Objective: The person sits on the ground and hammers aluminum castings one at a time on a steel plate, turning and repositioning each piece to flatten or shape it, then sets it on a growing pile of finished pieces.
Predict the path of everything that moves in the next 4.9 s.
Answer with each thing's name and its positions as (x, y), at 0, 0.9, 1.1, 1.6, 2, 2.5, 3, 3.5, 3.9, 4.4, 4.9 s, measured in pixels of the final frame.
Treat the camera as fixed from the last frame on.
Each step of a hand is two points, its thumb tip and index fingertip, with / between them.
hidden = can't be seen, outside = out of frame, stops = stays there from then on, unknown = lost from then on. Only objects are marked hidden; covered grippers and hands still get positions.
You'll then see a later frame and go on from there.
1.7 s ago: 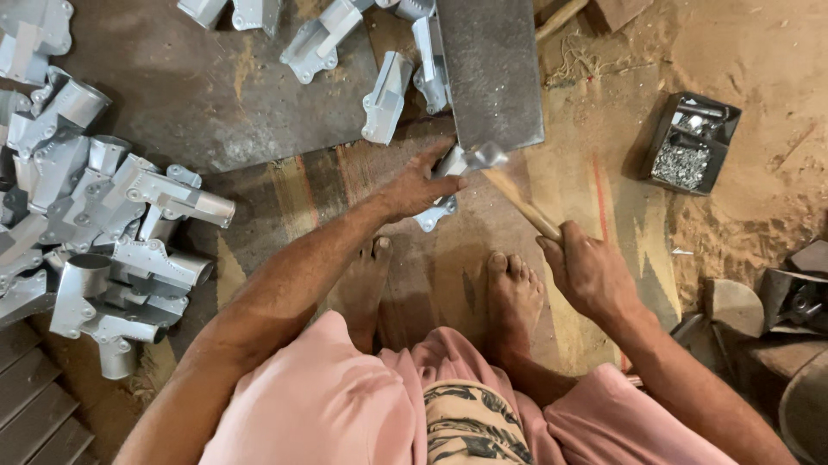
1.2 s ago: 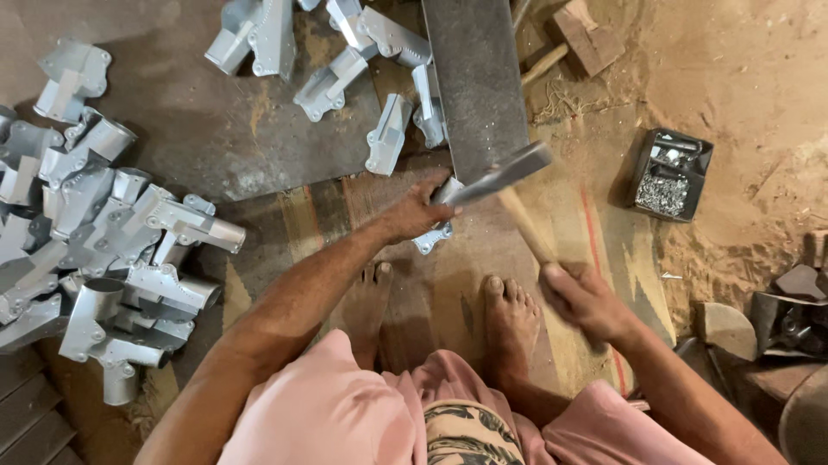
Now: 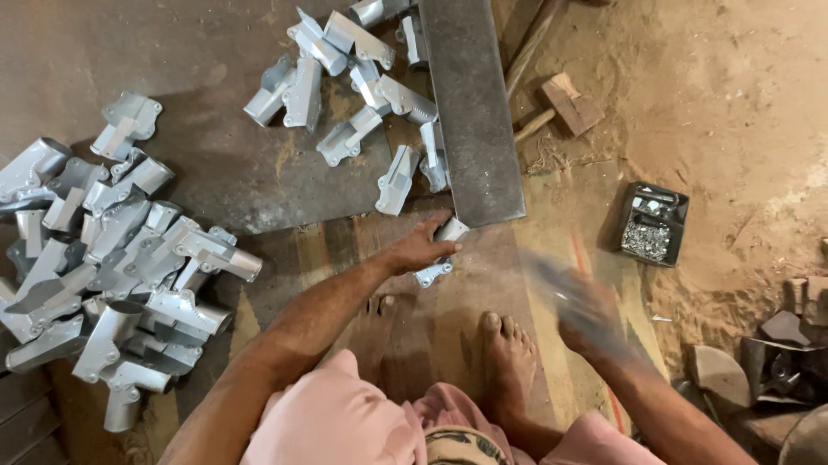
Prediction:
wooden-handled hammer: (576, 304) (500, 288) (505, 277) (514, 265) (514, 265) (514, 265) (514, 265) (531, 279) (533, 247) (508, 252) (530, 246)
aluminum casting: (441, 252) (123, 294) stops
aluminum casting: (396, 180) (396, 180) (401, 193) (348, 241) (364, 249) (436, 290) (432, 279) (446, 262) stops
left hand: (466, 247)/(455, 209) (377, 162)/(352, 141) (422, 182)/(399, 147) (341, 218)/(350, 215) (371, 227)/(373, 215) (456, 295)/(462, 251) (447, 281)/(449, 237) (466, 261)/(446, 224) (465, 258)/(453, 224) stops
right hand: (558, 285)/(566, 281) (531, 316)/(520, 317) (522, 305)/(516, 311) (463, 237)/(472, 231) (458, 241)/(470, 230) (466, 287)/(462, 286) (537, 314)/(545, 304) (550, 339)/(565, 337) (538, 309)/(552, 304) (530, 304)/(551, 304) (550, 277)/(556, 285)

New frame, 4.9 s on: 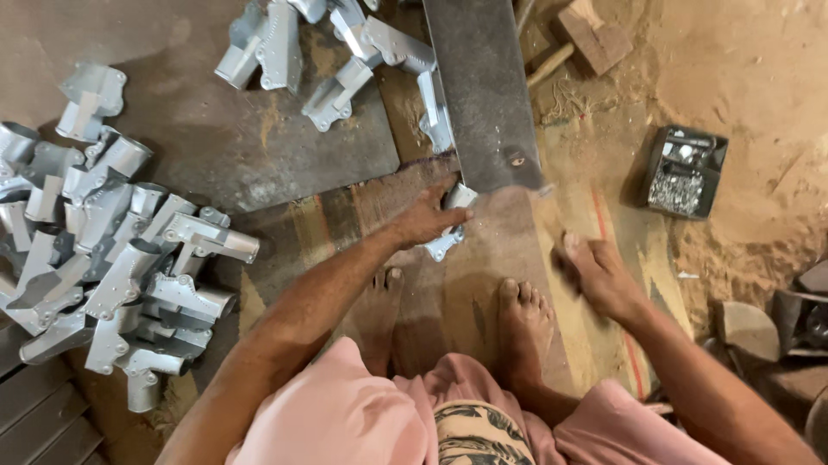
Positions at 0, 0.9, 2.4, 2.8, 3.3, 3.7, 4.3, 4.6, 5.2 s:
wooden-handled hammer: (546, 213) (589, 179) (508, 298) (508, 298) (508, 298) (508, 298) (508, 298) (508, 298) (519, 292)
aluminum casting: (449, 222) (450, 219) hidden hidden (284, 272) stops
aluminum casting: (241, 49) (241, 49) (241, 49) (195, 98) (214, 176) (339, 214) (434, 271) (444, 263) (450, 227)
left hand: (471, 215)/(458, 177) (471, 210)/(458, 172) (252, 80)/(214, 42) (204, 110)/(175, 98) (172, 151)/(209, 142) (348, 196)/(343, 176) (459, 269)/(465, 220) (465, 272)/(469, 216) (467, 225)/(454, 180)
right hand: (566, 236)/(573, 243) (576, 228)/(584, 221) (540, 278)/(538, 282) (526, 247)/(517, 245) (476, 199)/(473, 195) (471, 201)/(471, 195) (472, 262)/(466, 268) (474, 253)/(470, 256) (534, 312)/(552, 305)

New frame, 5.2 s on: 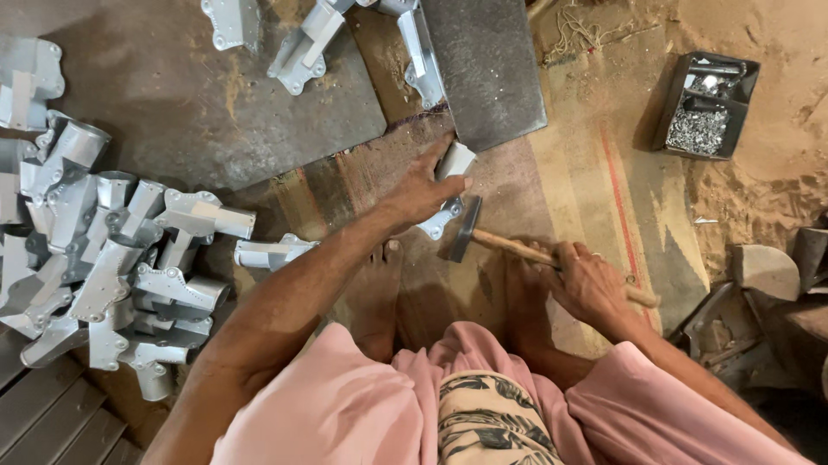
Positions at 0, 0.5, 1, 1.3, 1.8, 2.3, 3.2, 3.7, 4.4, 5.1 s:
wooden-handled hammer: (524, 251) (549, 202) (528, 193) (549, 204) (542, 167) (626, 223) (531, 180) (521, 276) stops
aluminum casting: (446, 189) (446, 185) (447, 182) (448, 181) (449, 177) (446, 177) (443, 176) hidden hidden (189, 149)
aluminum casting: (305, 48) (305, 48) (305, 48) (305, 48) (305, 48) (305, 48) (305, 48) (305, 48) (313, 24) (337, 168)
left hand: (465, 185)/(448, 134) (469, 179)/(451, 132) (469, 177)/(459, 129) (471, 176)/(452, 130) (466, 172)/(457, 128) (470, 169)/(453, 121) (465, 169)/(455, 118) (303, 264)/(310, 240) (315, 48)/outside (340, 148)/(329, 130)
right hand: (540, 270)/(558, 260) (576, 240)/(587, 242) (563, 230)/(584, 220) (562, 226)/(583, 222) (580, 217)/(593, 206) (569, 184)/(590, 179) (552, 204)/(577, 200) (610, 201)/(611, 200) (674, 123)/(691, 124) (534, 158)/(523, 153)

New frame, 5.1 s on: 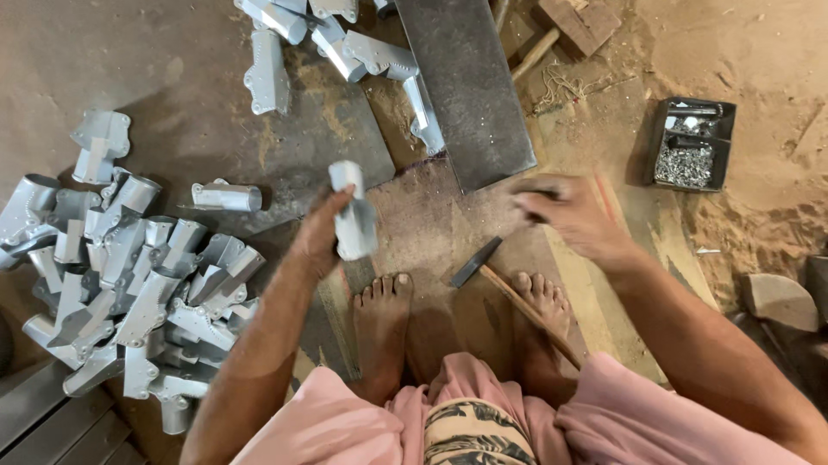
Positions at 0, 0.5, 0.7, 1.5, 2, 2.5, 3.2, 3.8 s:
wooden-handled hammer: (517, 301) (517, 301) (517, 301) (517, 301) (517, 301) (529, 275) (528, 214) (513, 220)
aluminum casting: (352, 211) (359, 240) (364, 242) (448, 271) (439, 253) (453, 226) stops
left hand: (354, 193)/(346, 178) (363, 221)/(364, 208) (368, 223)/(370, 206) (471, 278)/(474, 220) (456, 248)/(453, 200) (470, 217)/(453, 179) (469, 215)/(454, 176) (469, 212)/(455, 171)
right hand: (527, 196)/(519, 192) (469, 196)/(477, 189) (470, 196)/(474, 186) (482, 261)/(482, 267) (512, 289)/(522, 268) (559, 298)/(578, 294) (560, 253)/(572, 248) (552, 256)/(570, 249)

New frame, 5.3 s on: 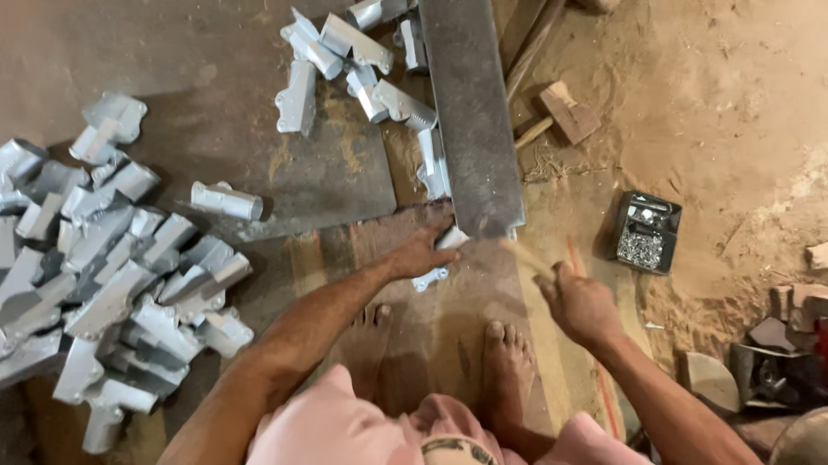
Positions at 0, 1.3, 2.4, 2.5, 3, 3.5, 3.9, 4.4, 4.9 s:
wooden-handled hammer: (524, 256) (478, 327) (478, 327) (478, 327) (478, 327) (478, 327) (478, 327) (478, 327) (498, 315)
aluminum casting: (440, 258) (81, 100) stops
aluminum casting: (296, 97) (296, 97) (353, 277) (367, 290) (423, 305) (438, 304) (438, 306) (426, 293) (443, 270)
left hand: (466, 253)/(454, 214) (283, 108)/(242, 90) (364, 275)/(352, 254) (384, 281)/(372, 260) (434, 306)/(440, 263) (452, 315)/(461, 263) (455, 312)/(462, 261) (441, 293)/(446, 249) (459, 267)/(444, 230)
right hand: (540, 281)/(559, 263) (525, 333)/(524, 334) (465, 250)/(470, 236) (467, 249)/(467, 234) (459, 304)/(456, 294) (461, 301)/(459, 307) (471, 296)/(464, 285) (490, 321)/(497, 309) (518, 351)/(534, 349)

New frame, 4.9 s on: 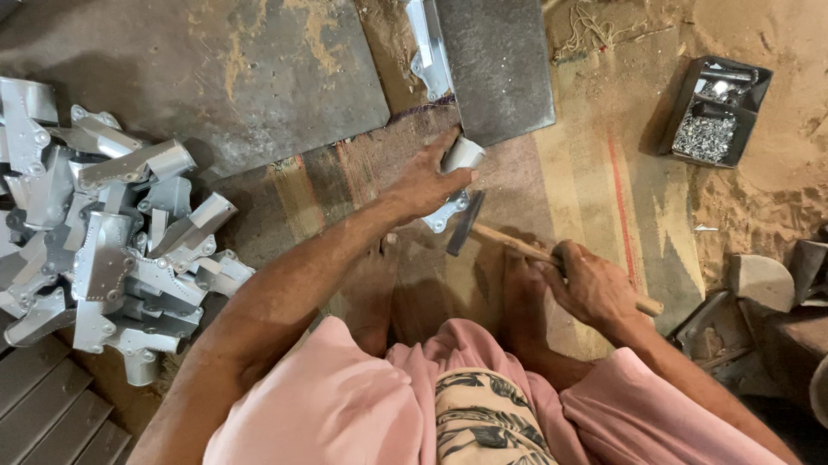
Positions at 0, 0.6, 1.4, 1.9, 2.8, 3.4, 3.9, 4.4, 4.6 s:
wooden-handled hammer: (520, 245) (559, 200) (535, 183) (551, 178) (556, 149) (530, 222) (508, 273) stops
aluminum casting: (453, 183) (450, 179) (452, 178) (450, 175) (449, 169) (349, 175) hidden hidden hidden
left hand: (473, 177)/(452, 130) (473, 173)/(456, 126) (474, 170)/(461, 120) (474, 168)/(463, 119) (474, 164)/(460, 116) (368, 166)/(356, 123) (101, 211)/(62, 186) outside (298, 1)/outside
right hand: (546, 267)/(564, 262) (571, 233)/(586, 229) (563, 227)/(589, 223) (579, 215)/(590, 238) (583, 188)/(606, 186) (547, 263)/(554, 275) (711, 133)/(720, 105) (722, 124)/(720, 128) (768, 124)/(773, 119)

